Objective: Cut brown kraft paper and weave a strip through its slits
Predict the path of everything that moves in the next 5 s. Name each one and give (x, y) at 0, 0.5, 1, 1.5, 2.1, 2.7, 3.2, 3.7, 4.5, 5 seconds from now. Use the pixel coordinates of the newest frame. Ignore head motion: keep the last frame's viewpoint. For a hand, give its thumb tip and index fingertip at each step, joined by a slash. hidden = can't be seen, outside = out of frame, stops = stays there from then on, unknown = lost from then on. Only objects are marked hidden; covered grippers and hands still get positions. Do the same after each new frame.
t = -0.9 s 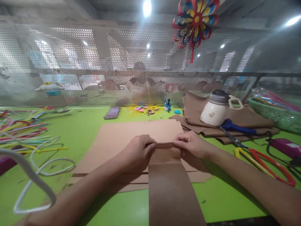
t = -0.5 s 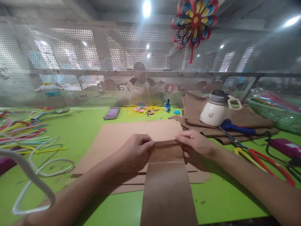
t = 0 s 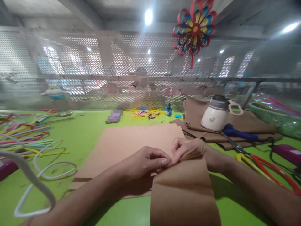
brown kraft paper strip: (182, 187) (195, 188) (175, 185) (171, 186) (171, 188) (172, 195) (172, 196) (175, 197) stops
left hand: (173, 163)/(172, 170) (160, 146)/(162, 150) (162, 152)/(160, 162) (161, 155)/(157, 165) (161, 155)/(162, 155) (159, 155)/(162, 157) (159, 154)/(159, 158) (158, 154)/(159, 158) (162, 156)/(158, 159) (155, 160)/(157, 162)
right hand: (180, 166)/(174, 166) (170, 155)/(170, 159) (165, 152)/(168, 157) (169, 155)/(169, 158) (168, 155)/(170, 157) (174, 155)/(171, 159) (167, 155)/(167, 159) (179, 155)/(178, 160) (167, 156)/(171, 160) (175, 159)/(175, 162)

